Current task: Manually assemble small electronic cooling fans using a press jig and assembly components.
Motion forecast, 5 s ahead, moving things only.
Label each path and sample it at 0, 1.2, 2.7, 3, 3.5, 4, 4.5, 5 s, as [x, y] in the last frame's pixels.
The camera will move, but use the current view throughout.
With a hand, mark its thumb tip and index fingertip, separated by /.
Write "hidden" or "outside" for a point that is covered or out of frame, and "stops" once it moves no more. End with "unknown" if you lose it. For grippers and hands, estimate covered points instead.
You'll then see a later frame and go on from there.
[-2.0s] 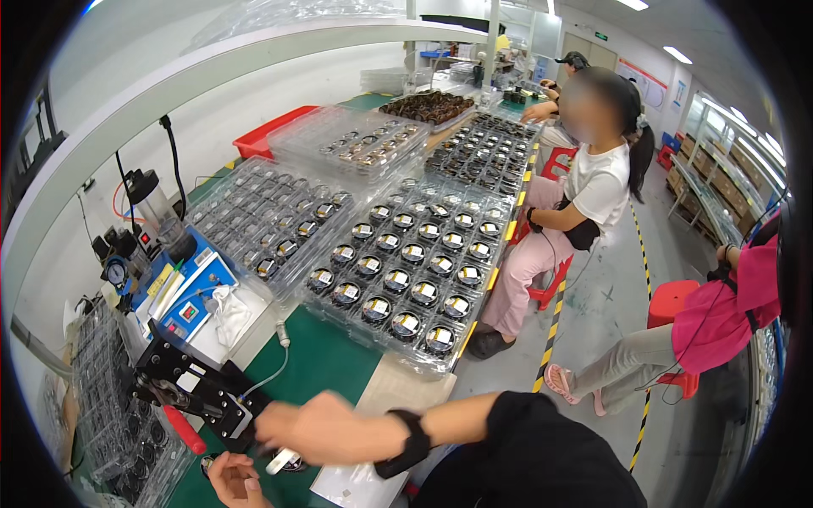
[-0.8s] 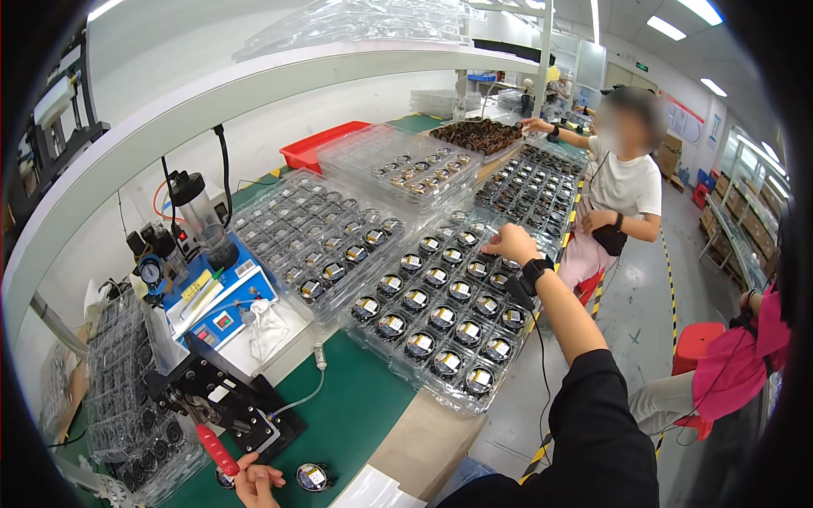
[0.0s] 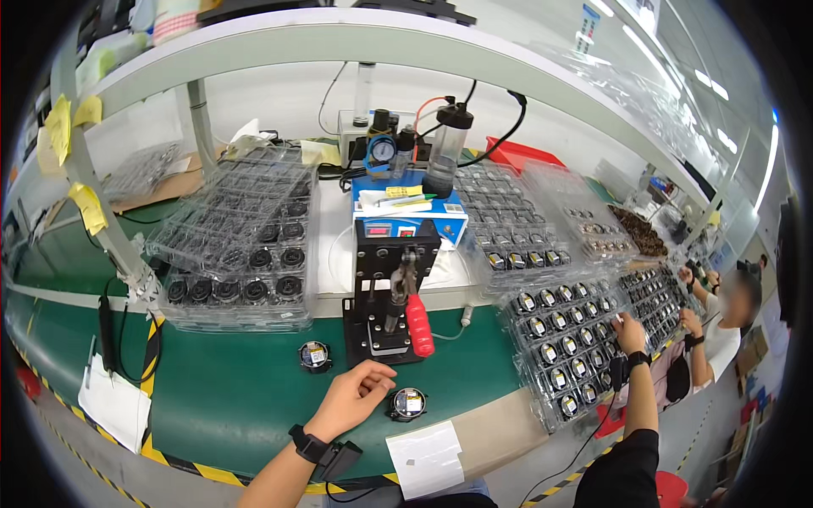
red-handled press lever: [418, 325] [422, 338] [398, 333] [396, 334] [392, 339] [379, 338] hidden hidden
metal tweezers: [617, 321] [430, 373] [403, 360] [396, 362] [397, 368] [386, 364] hidden hidden
round black cooling fan: hidden [388, 399] [374, 375] [371, 371] hidden hidden hidden hidden
left hand: [387, 382]/[391, 375] [417, 424]/[404, 389] [371, 387]/[382, 363] [360, 372]/[379, 360] [347, 362]/[371, 358] [341, 357]/[362, 355] [337, 367]/[348, 357] [348, 359]/[354, 350]
right hand: [615, 325]/[620, 320] [389, 337]/[416, 329] [388, 337]/[403, 328] [383, 329]/[397, 323] [373, 343]/[392, 335] [366, 338]/[386, 333] [339, 329]/[354, 332] [340, 315]/[354, 311]

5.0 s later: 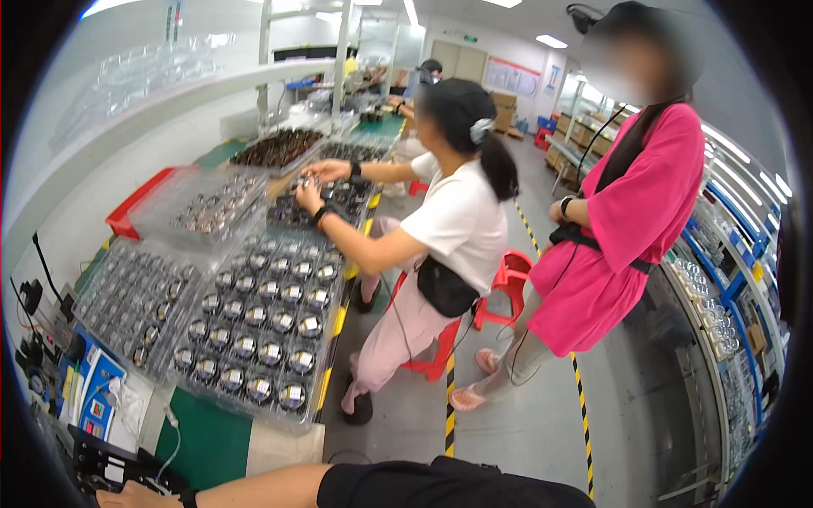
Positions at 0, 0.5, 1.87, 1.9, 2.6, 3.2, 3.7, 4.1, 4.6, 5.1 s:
red-handled press lever: hidden hidden hidden [66, 442] [62, 437] hidden outside stops
metal tweezers: hidden hidden hidden hidden hidden [108, 486] outside outside [239, 408] [261, 236]
round black cooling fan: hidden hidden outside outside [178, 498] outside outside outside [216, 396] [262, 249]
left hand: outside outside outside outside [187, 489]/[164, 488] outside outside outside outside outside

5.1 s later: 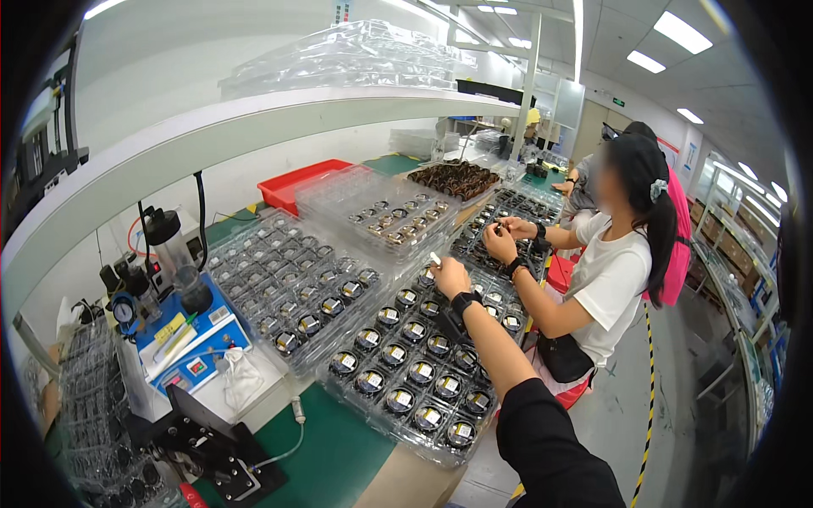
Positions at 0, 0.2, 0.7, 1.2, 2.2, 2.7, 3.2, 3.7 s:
metal tweezers: [436, 260] [422, 264] hidden hidden [375, 476] [382, 487] [387, 484] hidden
left hand: outside outside [252, 506]/outside [252, 491]/[247, 501] [260, 484]/[265, 483] [265, 487]/[271, 487] [268, 488]/[276, 488] [273, 491]/[279, 491]

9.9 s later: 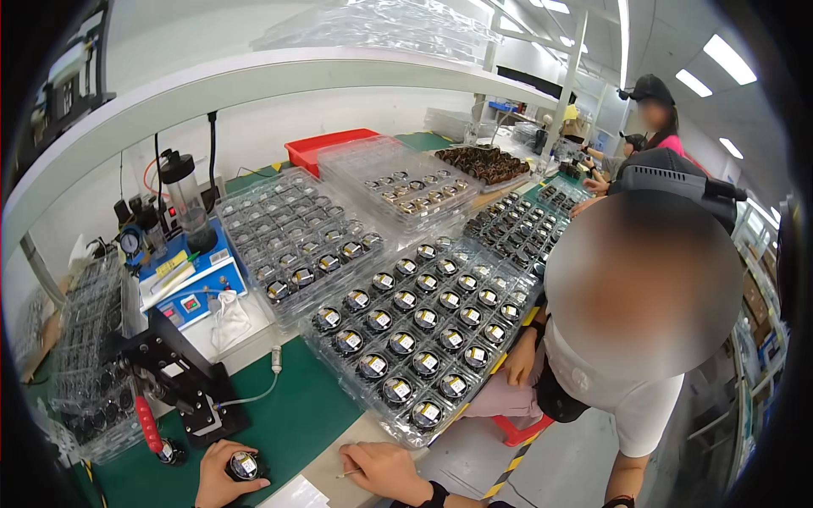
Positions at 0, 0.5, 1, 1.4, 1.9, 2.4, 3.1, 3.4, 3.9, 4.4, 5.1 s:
metal tweezers: [348, 472] [351, 474] [353, 470] [352, 474] [352, 472] [353, 472] [342, 465] [310, 444] [267, 384] stops
left hand: [271, 486]/[251, 458] [270, 486]/[246, 449] [273, 485]/[251, 451] [271, 486]/[250, 452] [272, 485]/[252, 451] [271, 482]/[251, 451] [274, 475]/[254, 446] stops
right hand: [350, 464]/[350, 457] [353, 463]/[352, 456] [353, 459]/[353, 452] [353, 462]/[352, 457] [353, 461]/[352, 456] [354, 460]/[353, 454] [343, 458]/[350, 450] [318, 447]/[325, 433] [271, 393]/[279, 390] stops

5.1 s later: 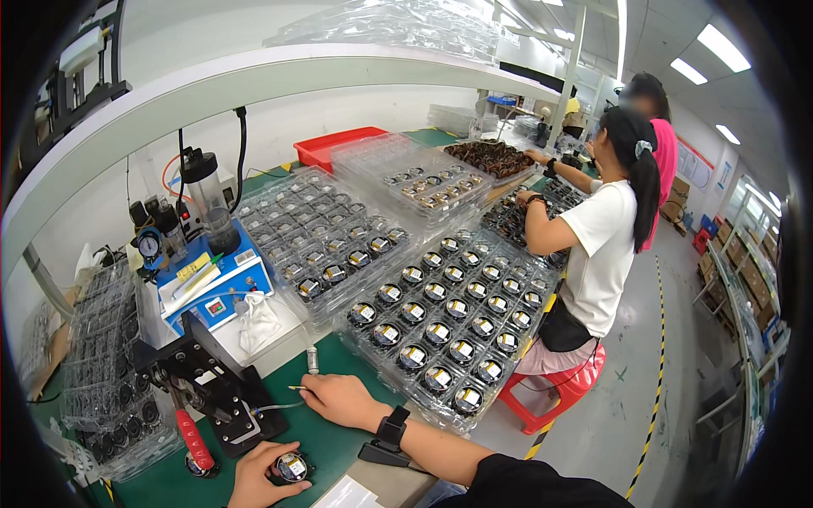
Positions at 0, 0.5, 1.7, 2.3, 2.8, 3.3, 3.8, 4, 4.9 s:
red-handled press lever: [194, 441] [194, 441] [194, 441] [147, 333] [139, 330] [129, 408] [200, 437] stops
metal tweezers: [301, 387] hidden hidden hidden hidden [351, 377] stops
round black cooling fan: [291, 467] [291, 468] [262, 467] [249, 436] [245, 429] [253, 444] [263, 462] [273, 454] [546, 265]
left hand: [313, 488]/[297, 448] [308, 491]/[290, 455] [273, 483]/[258, 455] [265, 444]/[237, 429] [263, 429]/[226, 411] [250, 473]/[246, 453] [265, 463]/[257, 444] [273, 460]/[265, 445] [286, 465]/[282, 454]

